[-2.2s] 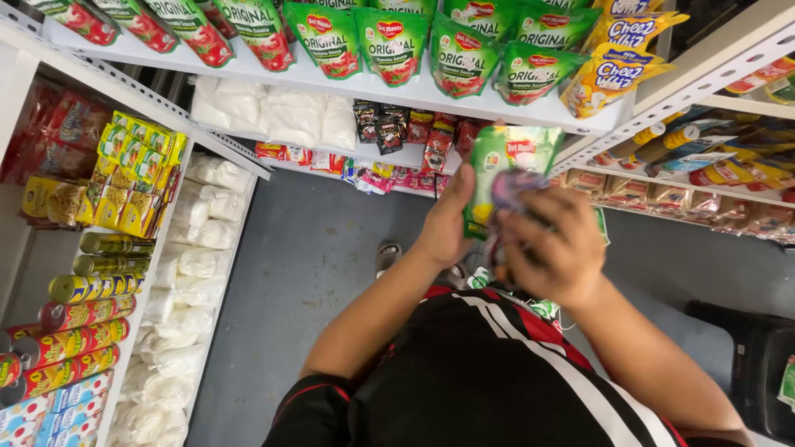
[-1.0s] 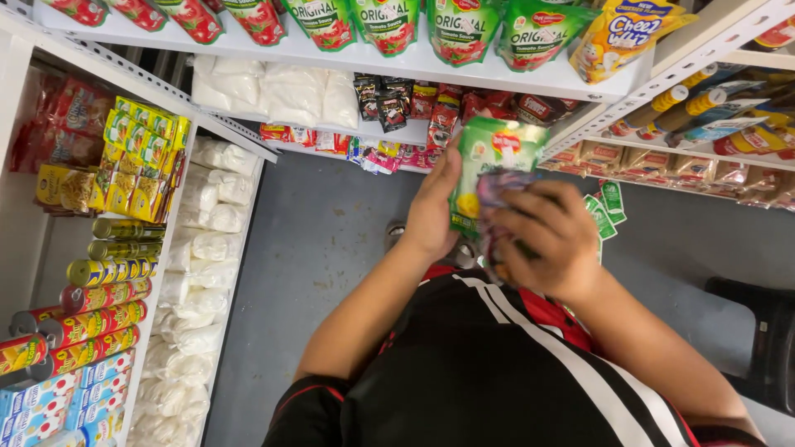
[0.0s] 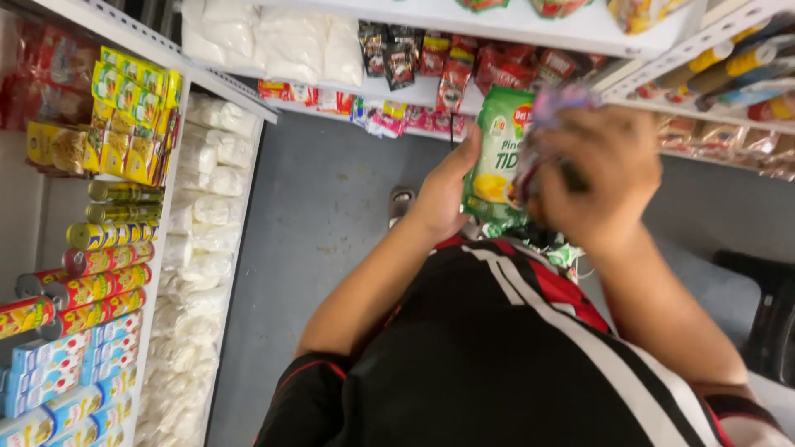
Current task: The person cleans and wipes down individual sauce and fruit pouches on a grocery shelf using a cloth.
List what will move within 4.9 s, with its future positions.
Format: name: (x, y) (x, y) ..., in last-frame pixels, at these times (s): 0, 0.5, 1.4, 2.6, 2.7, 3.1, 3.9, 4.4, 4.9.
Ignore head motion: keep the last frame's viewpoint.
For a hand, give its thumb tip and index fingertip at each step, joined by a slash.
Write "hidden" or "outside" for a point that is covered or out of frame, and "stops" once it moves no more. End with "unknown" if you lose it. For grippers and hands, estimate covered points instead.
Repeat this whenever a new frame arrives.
green Del Monte pineapple tidbits pouch: (503, 155) (512, 125) (509, 115) (454, 83) (433, 95) (419, 99) (417, 90) (399, 108) (409, 113)
multicolored patterned cloth: (553, 130) (491, 168) (496, 144) (391, 114) (403, 118) (378, 119) (373, 118) (386, 122) (402, 123)
left hand: (465, 135)/(511, 137) (463, 117)/(508, 124) (464, 96)/(510, 110) (417, 65)/(446, 83) (406, 60)/(442, 78) (386, 78)/(420, 97) (379, 70)/(420, 86) (363, 76)/(408, 90) (361, 73)/(431, 81)
right hand: (557, 151)/(554, 132) (494, 193)/(487, 173) (488, 176)/(479, 159) (395, 95)/(404, 106) (396, 106)/(407, 120) (368, 106)/(382, 124) (361, 133)/(375, 142) (374, 143)/(383, 141) (387, 165)/(394, 153)

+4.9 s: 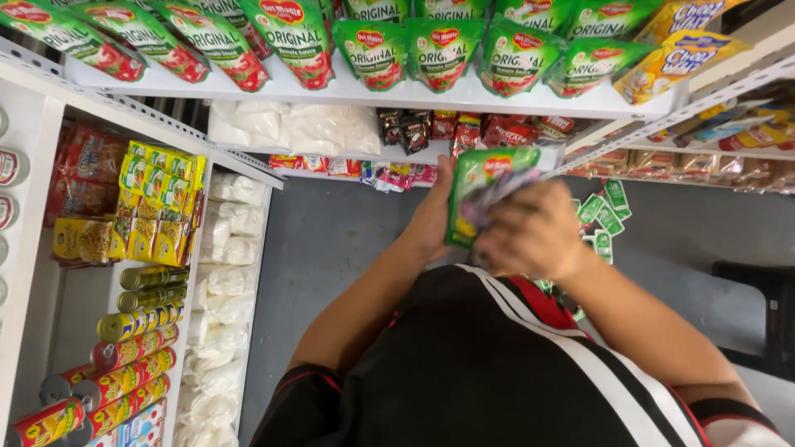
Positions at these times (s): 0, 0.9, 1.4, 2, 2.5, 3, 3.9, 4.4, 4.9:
green Del Monte pineapple tidbits pouch: (484, 186) (482, 185) (477, 187) (494, 182) (530, 201) (520, 181) (507, 173) (502, 120) (497, 140)
multicolored patterned cloth: (494, 201) (517, 185) (515, 162) (549, 204) (557, 175) (565, 159) (552, 172) (568, 184) (532, 229)
left hand: (438, 156)/(501, 156) (439, 153)/(487, 137) (444, 174)/(490, 166) (449, 146)/(501, 135) (524, 179)/(534, 167) (511, 143)/(555, 126) (474, 125)/(537, 109) (487, 91)/(505, 47) (481, 138)/(512, 92)
right hand: (481, 240)/(492, 230) (508, 182)/(521, 189) (505, 153)/(519, 159) (572, 146)/(530, 133) (596, 146)/(581, 151) (547, 163)/(564, 154) (547, 179)/(550, 168) (579, 166)/(590, 158) (541, 200)/(543, 181)

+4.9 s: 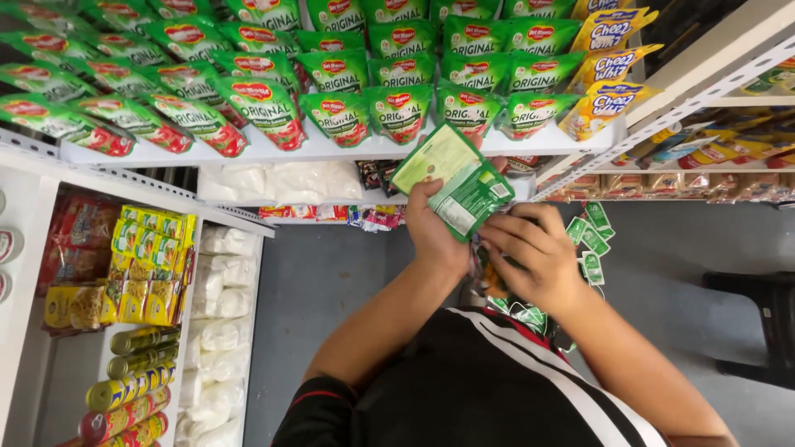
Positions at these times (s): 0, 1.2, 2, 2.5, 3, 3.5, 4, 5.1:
green Del Monte pineapple tidbits pouch: (452, 181) (441, 210) (472, 198) (474, 197) (511, 205) (593, 221) (567, 207) (466, 185)
multicolored patterned cloth: (489, 261) (489, 267) (534, 281) (512, 285) (548, 277) (591, 326) (573, 296) (506, 261)
left hand: (436, 182)/(460, 138) (435, 210)/(419, 162) (466, 194)/(461, 148) (470, 189)/(460, 146) (510, 196)/(496, 159) (594, 208)/(588, 161) (564, 194)/(550, 146) (463, 179)/(441, 133)
right hand: (495, 233)/(492, 217) (491, 236)/(496, 224) (543, 255)/(528, 244) (519, 246)/(526, 230) (550, 255)/(552, 244) (600, 297)/(594, 282) (591, 272)/(608, 258) (514, 233)/(526, 218)

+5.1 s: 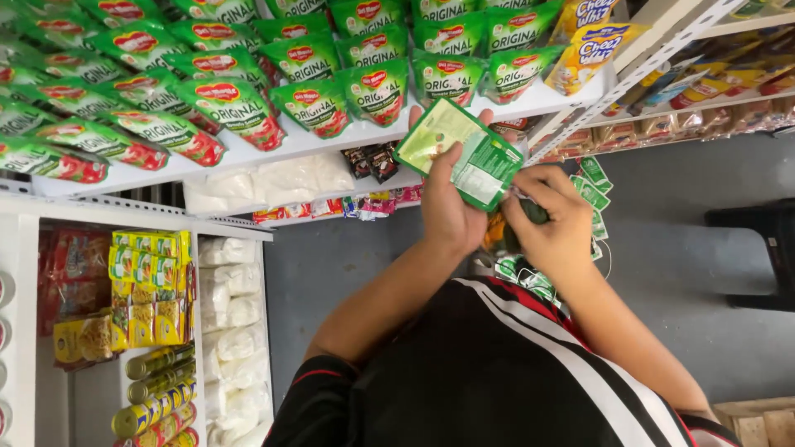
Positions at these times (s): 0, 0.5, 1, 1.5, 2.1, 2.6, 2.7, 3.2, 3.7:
green Del Monte pineapple tidbits pouch: (460, 154) (491, 163) (509, 188) (536, 146) (568, 107) (704, 71) (725, 61) (670, 70) (662, 52)
multicolored patterned cloth: (512, 223) (510, 187) (536, 178) (544, 190) (649, 181) (700, 151) (689, 169) (769, 128) (663, 111)
left hand: (456, 147)/(426, 105) (458, 164)/(503, 129) (486, 150)/(537, 112) (476, 129)/(532, 74) (491, 69)/(536, 14) (735, 50)/outside (720, 81)/outside (609, 72)/(598, 30) (609, 98)/(635, 47)
right hand: (516, 194)/(525, 177) (532, 192)/(525, 176) (533, 173)/(540, 165) (549, 206)/(545, 189) (652, 165)/(650, 150) (654, 160)/(715, 115) (681, 157)/(722, 112) outside (666, 107)/(698, 92)

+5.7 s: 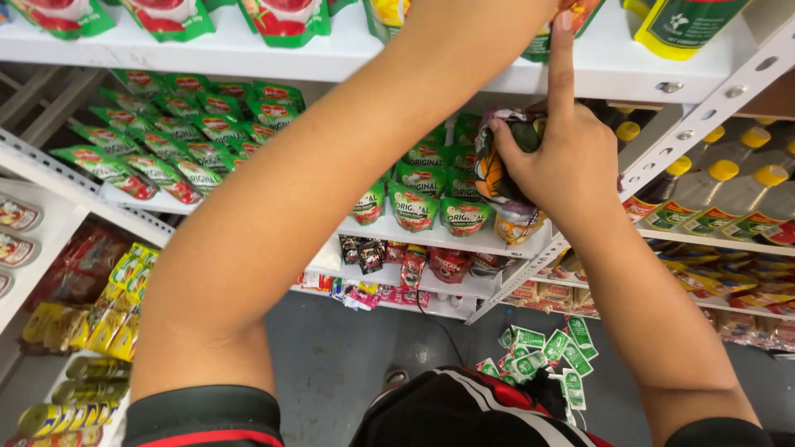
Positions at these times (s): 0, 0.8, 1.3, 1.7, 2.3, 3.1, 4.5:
green Del Monte pineapple tidbits pouch: hidden (567, 11) outside (544, 20) (544, 20) (544, 20) hidden
multicolored patterned cloth: (507, 159) (524, 170) (530, 180) (576, 187) outside (614, 227) (579, 255)
green and yellow Datu Puti vinegar pouch: (686, 20) (686, 20) (686, 20) hidden hidden (618, 167) (527, 289)
right hand: (497, 129)/(576, 32) (510, 141)/(612, 34) (513, 157)/(611, 45) (558, 156)/(708, 28) outside (620, 214)/(617, 177) (573, 282)/(577, 255)

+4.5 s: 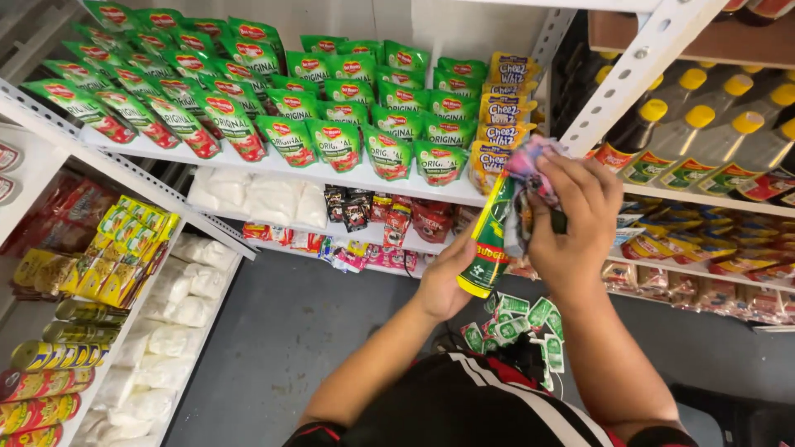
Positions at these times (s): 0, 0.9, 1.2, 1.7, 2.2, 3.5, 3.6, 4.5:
multicolored patterned cloth: (532, 186) (540, 198) (509, 257) (535, 225) (528, 231) (493, 251) (483, 268) (460, 274)
green and yellow Datu Puti vinegar pouch: (494, 233) (492, 238) (514, 220) (514, 217) (510, 215) (498, 208) (485, 207) (470, 224)
left hand: (468, 239)/(491, 210) (462, 240)/(491, 219) (462, 229)/(502, 220) (472, 225)/(514, 223) (463, 226)/(509, 221) (450, 225)/(484, 198) (440, 228)/(473, 198) (441, 234)/(464, 208)
right hand: (528, 215)/(527, 183) (533, 230)/(529, 205) (516, 282)/(502, 253) (543, 253)/(534, 231) (539, 262)/(523, 230) (506, 287)/(483, 261) (499, 297)/(477, 274) (470, 294)/(461, 266)

